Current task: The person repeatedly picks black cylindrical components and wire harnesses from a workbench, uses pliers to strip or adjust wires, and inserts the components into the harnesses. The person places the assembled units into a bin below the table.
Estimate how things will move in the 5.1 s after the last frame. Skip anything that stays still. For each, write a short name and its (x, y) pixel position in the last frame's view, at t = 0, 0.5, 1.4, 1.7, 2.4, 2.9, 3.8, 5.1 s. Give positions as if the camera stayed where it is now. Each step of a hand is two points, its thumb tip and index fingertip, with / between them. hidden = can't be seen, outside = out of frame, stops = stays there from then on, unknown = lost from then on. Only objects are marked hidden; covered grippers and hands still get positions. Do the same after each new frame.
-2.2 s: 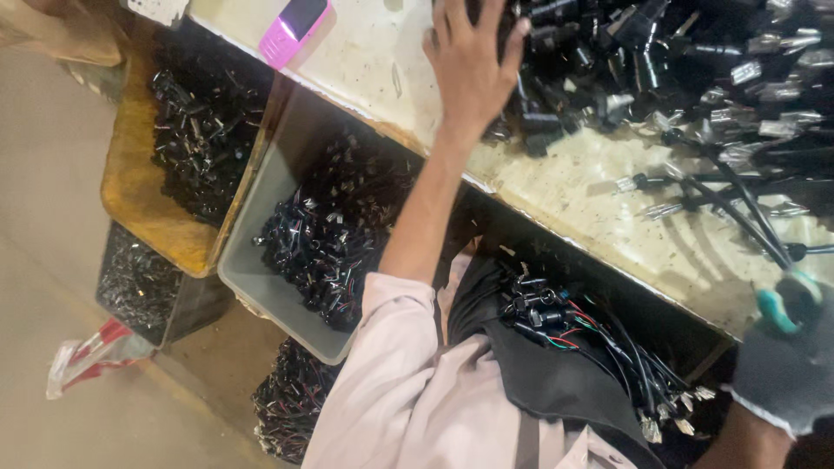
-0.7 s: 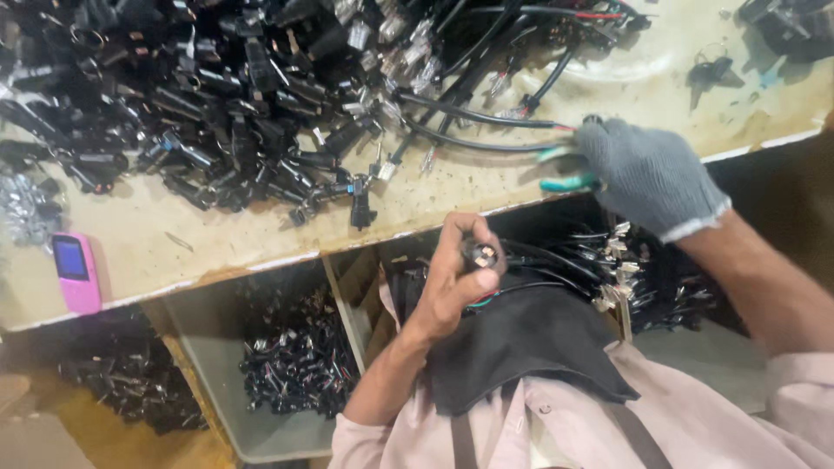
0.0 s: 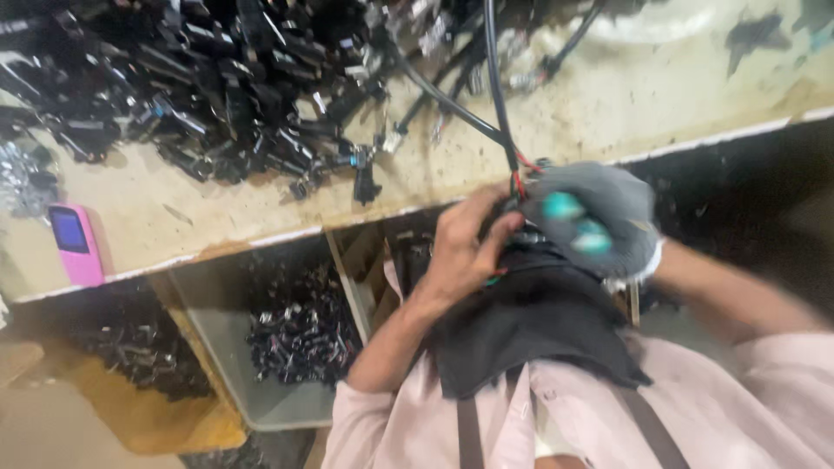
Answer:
teal-handled pliers: (576, 221) (747, 118) (626, 217) (571, 216) (531, 175) (502, 147) (638, 108) (726, 227)
black cylindrical component: hidden hidden (494, 215) (497, 232) hidden hidden hidden hidden
black wire harness: (456, 107) (456, 107) (507, 126) (469, 158) hidden hidden hidden hidden
black cylindrical component: hidden hidden hidden hidden hidden (321, 141) (413, 207) (512, 254)
left hand: (514, 216)/(512, 188) (556, 282)/(573, 225) (493, 225)/(495, 196) (500, 231)/(505, 208) (475, 255)/(484, 210) (343, 159)/(336, 122) (416, 201)/(421, 186) (518, 271)/(520, 238)
right hand: (537, 227)/(537, 198) (651, 95)/(662, 68) (549, 220)/(552, 192) (520, 253)/(505, 229) unknown

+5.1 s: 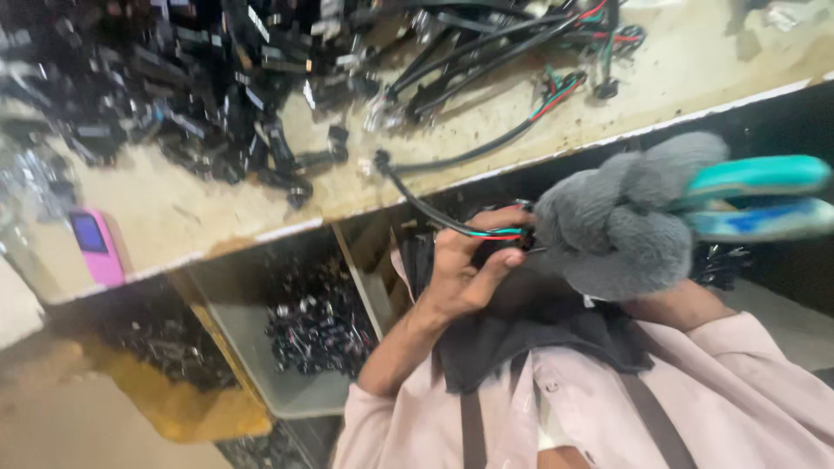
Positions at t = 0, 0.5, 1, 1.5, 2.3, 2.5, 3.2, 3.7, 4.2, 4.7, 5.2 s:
teal-handled pliers: (745, 199) (543, 137) (540, 145) (548, 151) (716, 182) (635, 100) (587, 47) (552, 197) (610, 93) (588, 80) (583, 113)
black cylindrical component: hidden hidden (452, 184) (485, 203) (500, 238) hidden hidden hidden hidden hidden hidden
black wire harness: (485, 149) (451, 156) (444, 138) (443, 139) (400, 188) (438, 198) hidden hidden hidden hidden hidden
black cylindrical component: hidden hidden hidden hidden hidden hidden (395, 225) (481, 224) (476, 230) hidden hidden
black wire harness: hidden hidden hidden hidden hidden hidden hidden (465, 132) (472, 139) (575, 292) hidden
left hand: (522, 256)/(523, 222) (414, 197)/(411, 159) (479, 210)/(459, 164) (499, 223)/(493, 174) (512, 251)/(510, 211) (525, 258)/(530, 202) (421, 242)/(382, 196) (498, 226)/(488, 187) (489, 252)/(486, 201) (465, 244)/(467, 215) (313, 84)/(284, 57)
right hand: (571, 205)/(569, 179) (565, 130)/(554, 108) (567, 139)/(564, 123) (580, 140)/(567, 115) (545, 199)/(549, 182) (528, 152)/(538, 138) (530, 84)/(530, 83) (511, 232)/(506, 210) (514, 142)/(519, 127) (585, 85)/(620, 71) (587, 109)/(604, 67)

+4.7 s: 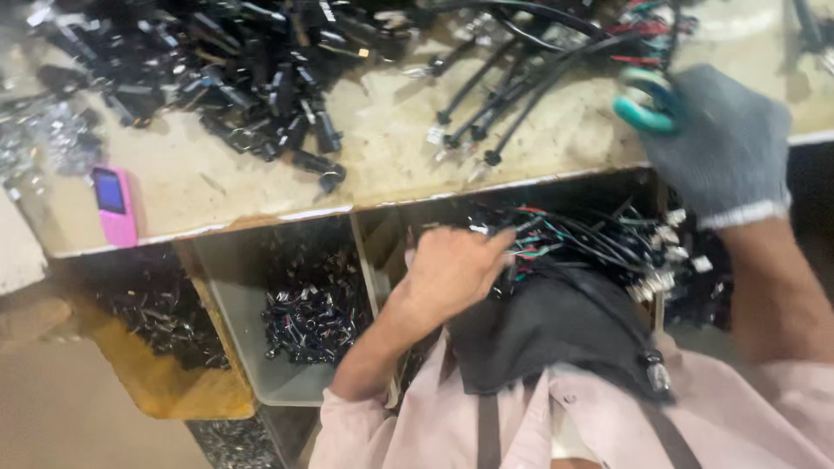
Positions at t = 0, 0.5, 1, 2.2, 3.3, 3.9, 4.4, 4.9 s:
teal-handled pliers: (646, 102) (634, 134) (558, 278) hidden (591, 202) (711, 104) (595, 169) (648, 181)
black cylindrical component: hidden (328, 65) (514, 233) hidden hidden hidden hidden hidden
black wire harness: hidden (622, 59) (576, 121) hidden hidden hidden hidden hidden
black wire harness: hidden hidden hidden hidden hidden hidden (508, 138) (512, 115)
left hand: (494, 250)/(499, 221) (373, 71)/(350, 40) (537, 244)/(537, 207) (492, 263)/(519, 246) (533, 230)/(539, 206) (530, 266)/(550, 219) (327, 59)/(331, 29) (527, 228)/(532, 194)
right hand: (642, 106)/(680, 96) (637, 130)/(663, 91) (557, 251)/(541, 213) unknown

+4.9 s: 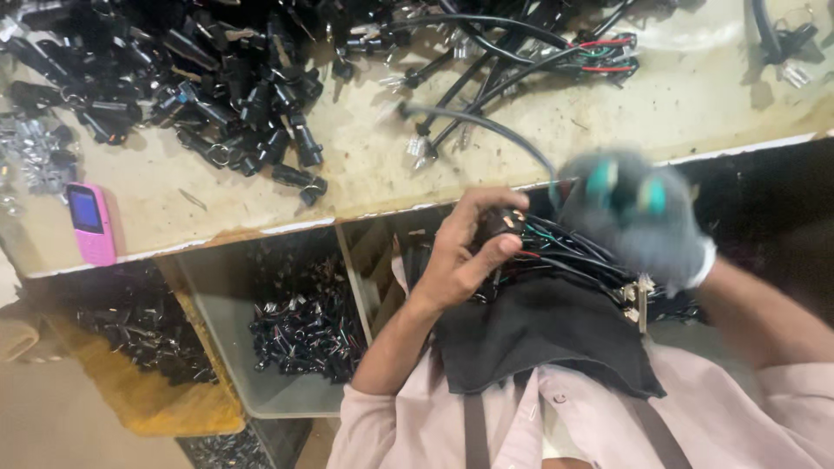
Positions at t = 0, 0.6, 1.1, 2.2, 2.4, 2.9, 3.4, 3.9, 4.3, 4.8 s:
teal-handled pliers: (625, 189) (708, 228) hidden (561, 193) (560, 181) (562, 155) (546, 287) (739, 200) (624, 115) (544, 190)
black cylindrical component: (502, 224) (506, 245) (535, 256) hidden hidden hidden hidden hidden hidden hidden
black wire harness: (493, 126) (490, 136) (491, 162) hidden hidden hidden hidden hidden hidden hidden
black cylindrical component: hidden hidden hidden (317, 74) (429, 172) (500, 233) (505, 240) (527, 246) hidden hidden
black wire harness: hidden hidden hidden (470, 149) (491, 140) (485, 123) (445, 178) (462, 162) hidden hidden
black wire harness: hidden hidden hidden (508, 41) (508, 41) (508, 41) (508, 41) (508, 41) (508, 41) (472, 109)
left hand: (511, 237)/(515, 203) (527, 251)/(523, 218) (552, 262)/(553, 230) (356, 96)/(335, 53) (431, 175)/(426, 137) (496, 221)/(520, 211) (522, 238)/(531, 219) (532, 244)/(543, 226) (529, 283)/(539, 228) (384, 45)/(362, 19)
right hand: (568, 191)/(567, 160) (578, 235)/(575, 213) (615, 207)/(624, 181) (585, 189)/(574, 161) (577, 184)/(563, 145) (588, 146)/(583, 126) (551, 264)/(528, 249) (579, 219)/(583, 211) (582, 115)/(594, 105) (559, 184)/(561, 168)

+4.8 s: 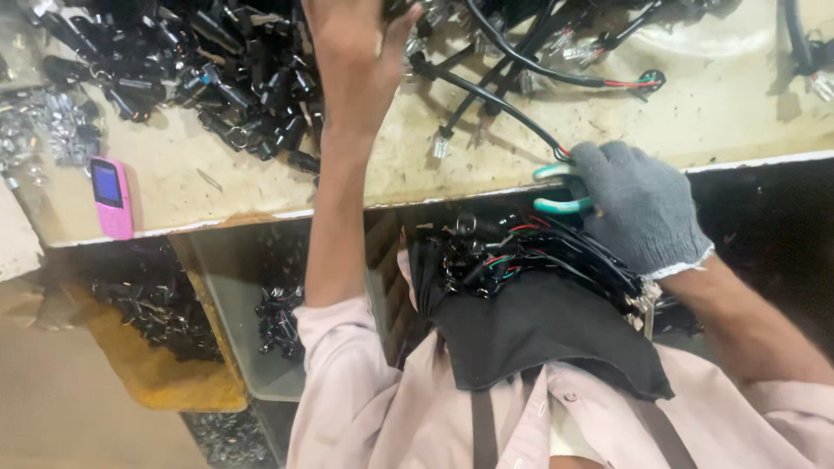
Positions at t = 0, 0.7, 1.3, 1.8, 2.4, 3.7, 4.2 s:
teal-handled pliers: (560, 189) (605, 204) (658, 92) (596, 139) (565, 279) (567, 155) (568, 265)
black wire harness: (495, 100) (522, 129) hidden hidden hidden hidden hidden
black wire harness: (537, 68) (537, 68) (537, 68) (517, 83) (461, 139) hidden hidden
black cylindrical component: hidden hidden hidden hidden hidden (372, 66) (515, 231)
black wire harness: hidden hidden hidden hidden hidden (518, 69) (520, 123)
left hand: (409, 34)/(388, 6) (540, 246)/(549, 206) (484, 272)/(511, 233) outside (527, 230)/(538, 204) (390, 91)/(389, 54) (540, 231)/(545, 199)
right hand: (576, 183)/(580, 167) (550, 232)/(541, 217) (646, 123)/(661, 89) (626, 142)/(641, 120) (553, 252)/(543, 220) (576, 146)/(597, 122) (555, 241)/(536, 230)

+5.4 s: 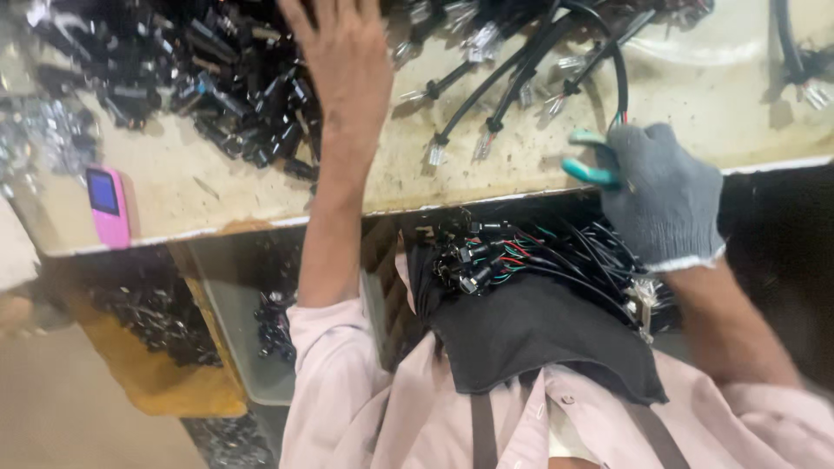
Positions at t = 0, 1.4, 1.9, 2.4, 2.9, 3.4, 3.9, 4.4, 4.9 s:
teal-handled pliers: (593, 158) (748, 159) (624, 20) (552, 3) (595, 92) (679, 178) (590, 139) (629, 171) (560, 290)
black wire harness: (618, 63) (560, 150) (648, 281) hidden hidden hidden hidden hidden hidden
black cylindrical component: hidden hidden hidden hidden hidden hidden hidden (518, 219) (512, 243)
black wire harness: hidden hidden hidden hidden (570, 97) (564, 109) (538, 68) (550, 100) (534, 123)
left hand: (376, 28)/outside (537, 288)/(547, 249) (519, 287)/(585, 251) (289, 102)/(222, 66) (319, 104)/(302, 82) (411, 100)/(385, 47) (397, 104)/(382, 63) (540, 235)/(549, 199) (537, 244)/(543, 211)
right hand: (595, 163)/(617, 151) (600, 220)/(600, 231) (595, 15)/(605, 4) (591, 42)/(618, 15) (620, 93)/(620, 55) (628, 158)/(642, 140) (600, 127)/(612, 101) (625, 165)/(646, 149) (569, 261)/(549, 223)

